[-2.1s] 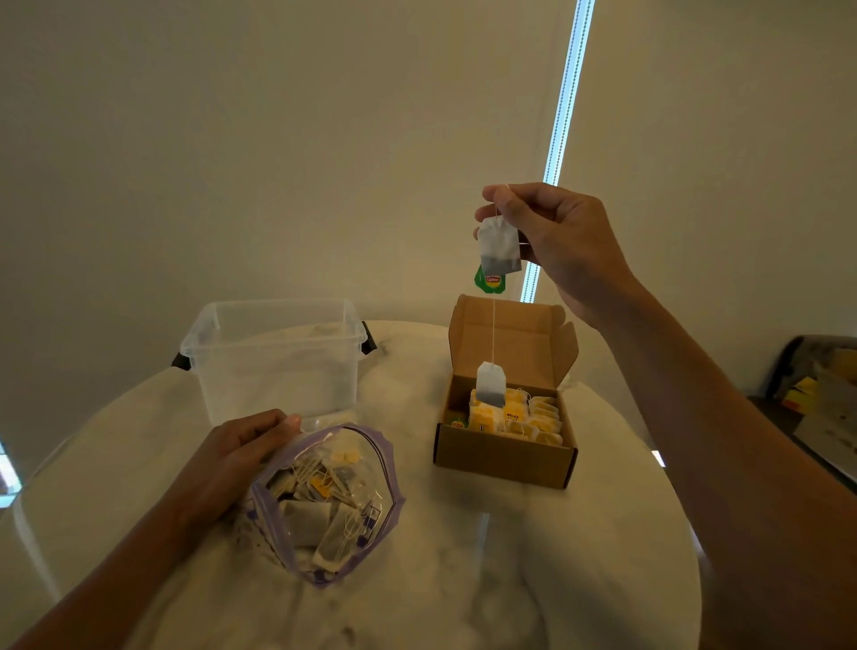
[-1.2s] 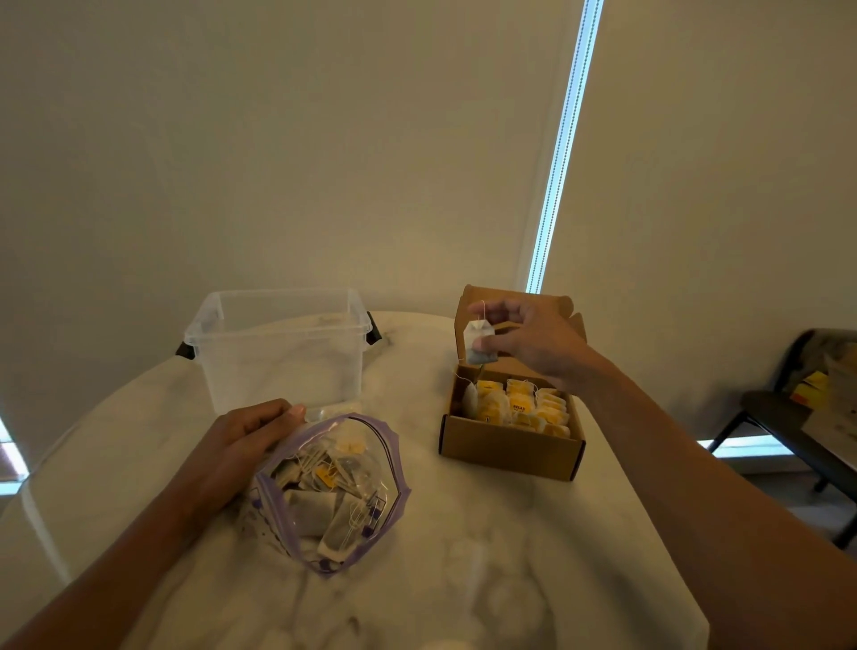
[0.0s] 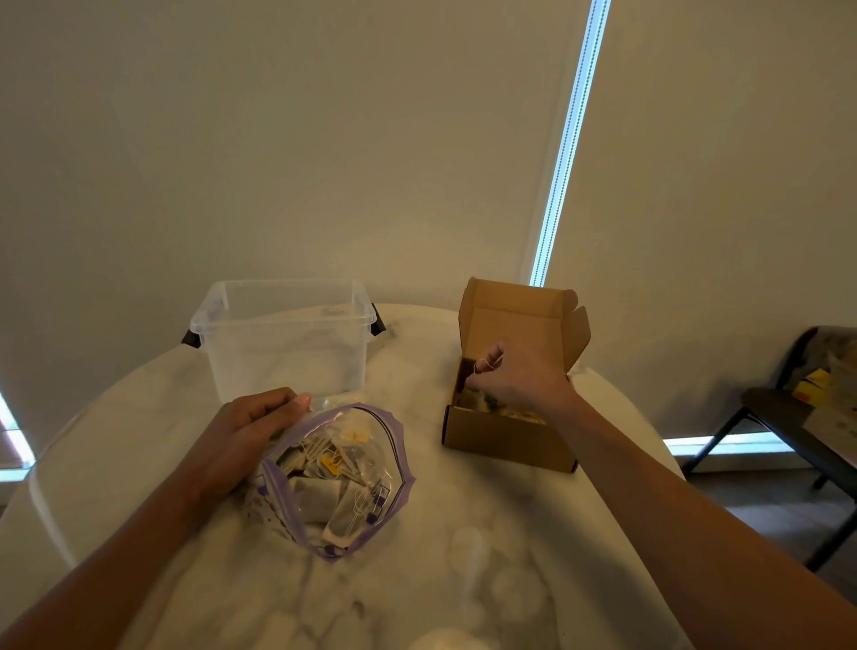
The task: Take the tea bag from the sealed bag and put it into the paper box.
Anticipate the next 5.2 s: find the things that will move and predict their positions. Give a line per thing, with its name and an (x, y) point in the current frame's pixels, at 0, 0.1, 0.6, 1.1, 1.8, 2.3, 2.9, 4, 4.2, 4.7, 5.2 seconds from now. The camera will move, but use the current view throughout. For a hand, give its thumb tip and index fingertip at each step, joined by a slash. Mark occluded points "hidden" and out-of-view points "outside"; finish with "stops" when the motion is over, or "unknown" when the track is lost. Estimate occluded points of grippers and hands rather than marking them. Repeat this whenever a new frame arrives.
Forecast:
clear zip bag with purple seal: (333, 481) (332, 478) (332, 478) (334, 474) (302, 482) (332, 478) (332, 473) (333, 473) (314, 476) (331, 474) (334, 473)
tea bag with yellow tag: hidden hidden hidden hidden hidden (357, 448) (484, 338) (467, 380) (464, 387) stops
tea bag with yellow tag: hidden hidden hidden hidden hidden hidden hidden hidden hidden (345, 447) (382, 427)
left hand: (307, 394)/(303, 433) (307, 395)/(308, 432) (307, 394)/(309, 433) (306, 392)/(306, 428) (309, 396)/(314, 414) stops
right hand: (468, 376)/(479, 369) (469, 379)/(477, 370) (460, 366)/(470, 356) (520, 317)/(530, 325) (310, 495)/(308, 477) (366, 446)/(351, 427) (489, 332)/(506, 309) (431, 373)/(435, 355) (344, 495)/(331, 481) (367, 435)/(358, 424) (390, 410)/(393, 407)

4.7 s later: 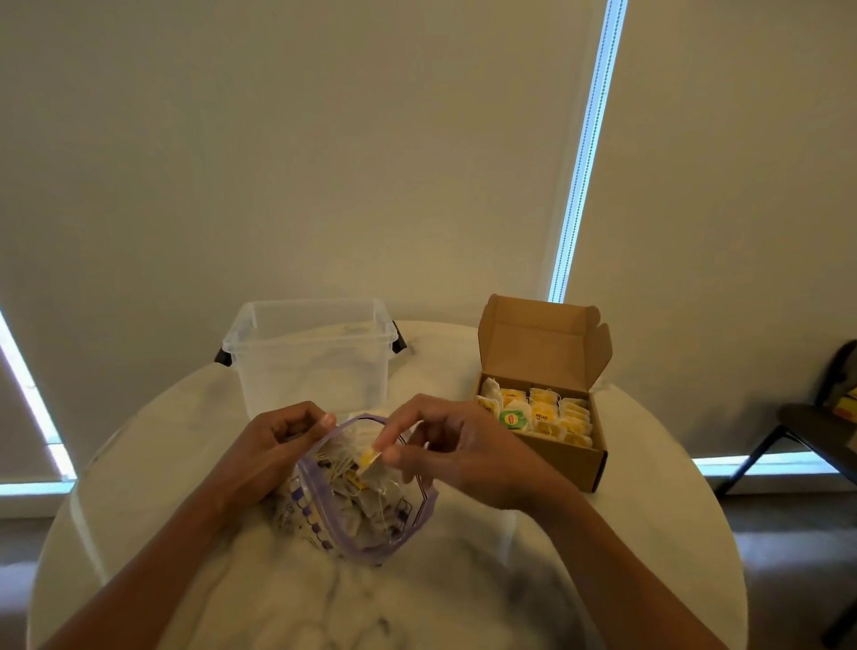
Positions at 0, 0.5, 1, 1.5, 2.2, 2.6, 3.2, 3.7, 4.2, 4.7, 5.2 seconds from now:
clear zip bag with purple seal: (356, 490) (359, 489) (359, 488) (358, 488) (333, 488) (340, 484) (363, 479) stops
tea bag with yellow tag: (371, 464) (406, 443) (528, 351) (487, 406) (483, 411) (483, 411) (483, 411) (483, 411) (483, 411) hidden hidden
tea bag with yellow tag: hidden hidden hidden hidden hidden hidden (405, 443) (430, 424) (522, 356) (497, 405) (481, 404)
left hand: (330, 417)/(337, 435) (332, 415)/(339, 435) (337, 413)/(341, 433) (332, 419)/(340, 435) (333, 406)/(335, 429) (332, 412)/(338, 429) (330, 408)/(335, 425) (331, 406)/(337, 425) (334, 399)/(335, 422) (331, 413)/(338, 429) (329, 409)/(336, 427)
right hand: (392, 451)/(383, 441) (414, 427)/(417, 424) (540, 349)/(543, 332) (489, 400)/(482, 389) (350, 491)/(332, 479) (374, 497)/(364, 463) (420, 427)/(409, 413) (443, 422)/(438, 420) (528, 358)/(518, 358) (489, 397)/(495, 385) (482, 400)/(477, 391)

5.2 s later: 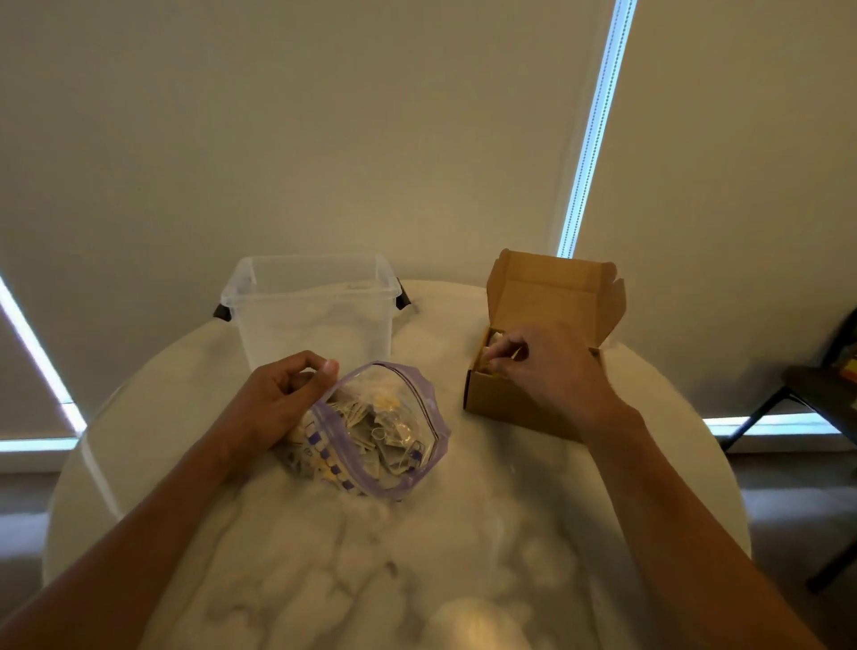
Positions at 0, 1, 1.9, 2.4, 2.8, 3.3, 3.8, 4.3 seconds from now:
clear zip bag with purple seal: (372, 432) (342, 435) (371, 430) (370, 431) (370, 432) (372, 431) (372, 431) (341, 437)
tea bag with yellow tag: hidden hidden (569, 323) (522, 346) (497, 358) stops
right hand: (490, 355)/(485, 346) (351, 445)/(349, 435) (573, 306)/(560, 309) (531, 317)/(522, 325) (500, 352)/(497, 329) (499, 361)/(480, 362) (492, 362)/(483, 345) (339, 443)/(339, 413)

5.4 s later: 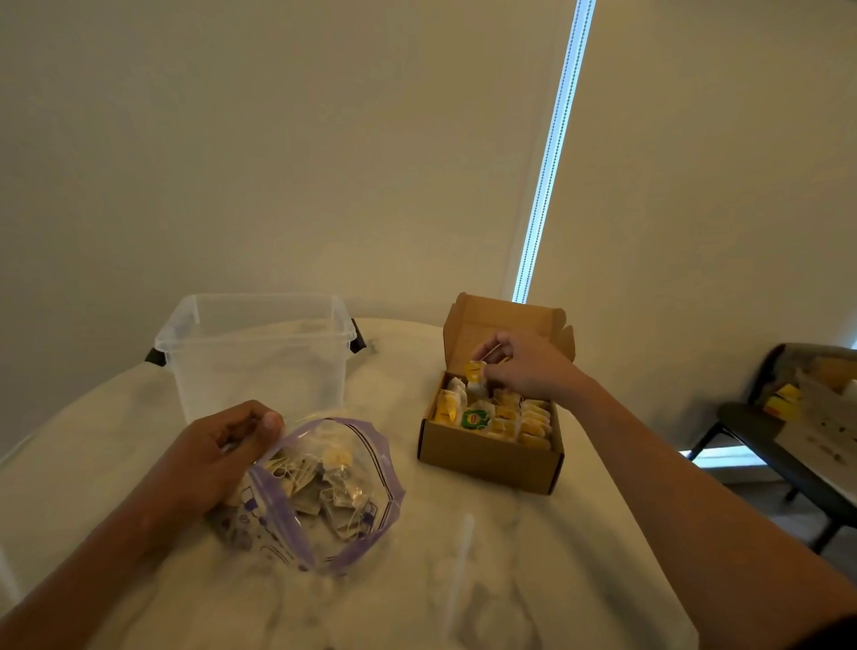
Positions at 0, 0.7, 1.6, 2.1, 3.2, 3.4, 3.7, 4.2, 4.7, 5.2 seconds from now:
clear zip bag with purple seal: (317, 496) (293, 498) (321, 495) (322, 490) (316, 493) (316, 490) (318, 483) (317, 489) (295, 496) (321, 492)
tea bag with yellow tag: hidden hidden (339, 470) (419, 394) (509, 401) (504, 374) (484, 398) (481, 400) stops
right hand: (482, 371)/(477, 359) (307, 502)/(298, 494) (373, 435)/(368, 427) (418, 396)/(411, 377) (506, 391)/(515, 395) (508, 361)/(505, 360) (480, 391)/(479, 380) (398, 410)/(401, 392) (319, 507)/(316, 501) (378, 441)/(369, 424)

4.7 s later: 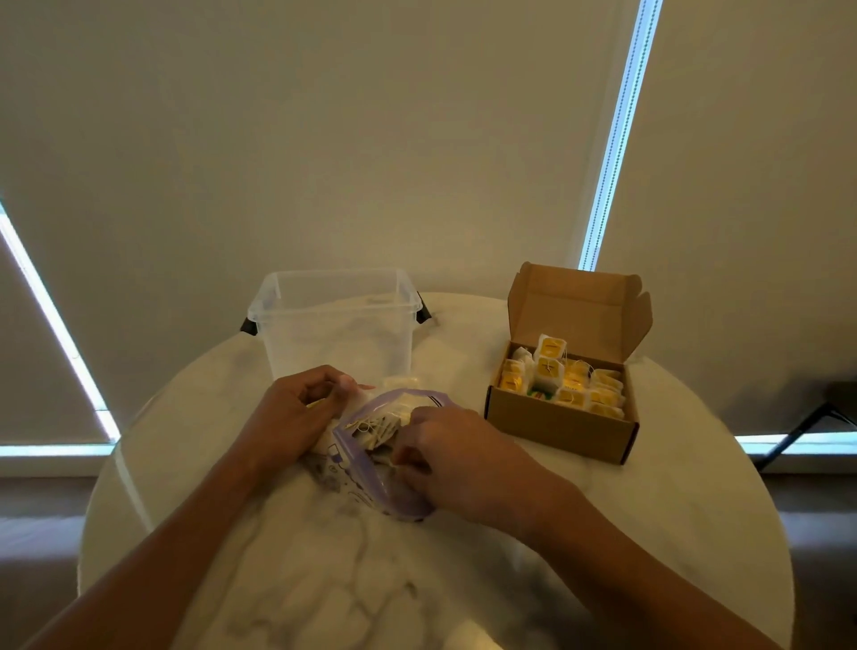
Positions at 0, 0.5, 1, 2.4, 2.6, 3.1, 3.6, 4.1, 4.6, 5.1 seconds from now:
clear zip bag with purple seal: (372, 452) (395, 450) (394, 450) (397, 450) (395, 450) (380, 454) (398, 452) stops
tea bag with yellow tag: hidden (436, 434) (431, 421) (547, 368) (547, 376) stops
tea bag with yellow tag: hidden hidden hidden hidden hidden hidden (422, 421) (502, 338) (565, 331) (585, 344)
left hand: (351, 376)/(362, 393) (353, 373)/(365, 389) (350, 374)/(361, 391) (351, 374)/(367, 389) (349, 376)/(359, 395) (351, 374)/(366, 391) (356, 370)/(377, 381) stops
right hand: (395, 462)/(391, 457) (448, 403)/(439, 387) (449, 399)/(442, 383) (551, 357)/(561, 352) (538, 334)/(550, 332) (423, 468)/(393, 462) (434, 430)/(429, 400) (518, 358)/(506, 332) (572, 321)/(570, 327) (595, 324)/(596, 318)

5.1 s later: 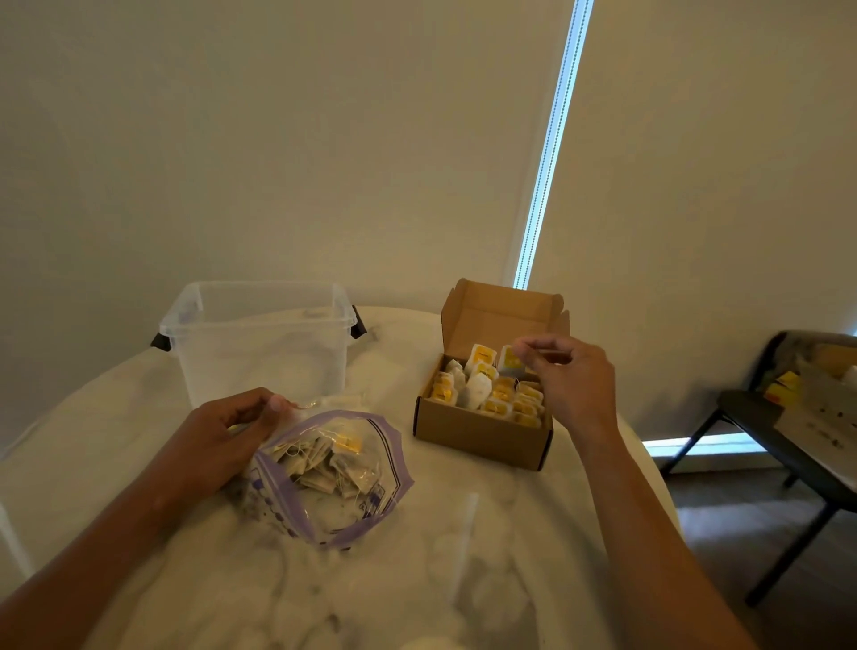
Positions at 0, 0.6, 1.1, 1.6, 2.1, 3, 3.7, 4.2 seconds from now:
clear zip bag with purple seal: (329, 477) (327, 478) (304, 482) (316, 470) (324, 449) (324, 470) (325, 471) (304, 470)
tea bag with yellow tag: hidden hidden hidden hidden (360, 410) (525, 354) (510, 371) (517, 384)
tea bag with yellow tag: hidden hidden hidden hidden (312, 467) (312, 467) (312, 467) (313, 488)
left hand: (280, 394)/(303, 405) (278, 394)/(303, 404) (279, 392)/(296, 412) (285, 396)/(298, 413) (259, 375)/(271, 405) (273, 380)/(289, 400) (270, 380)/(289, 401) (269, 376)/(280, 413)
right hand: (521, 341)/(523, 335) (502, 364)/(505, 350) (308, 484)/(292, 470) (328, 447)/(326, 428) (382, 397)/(386, 391) (539, 350)/(538, 342) (503, 355)/(501, 347) (323, 492)/(336, 455)

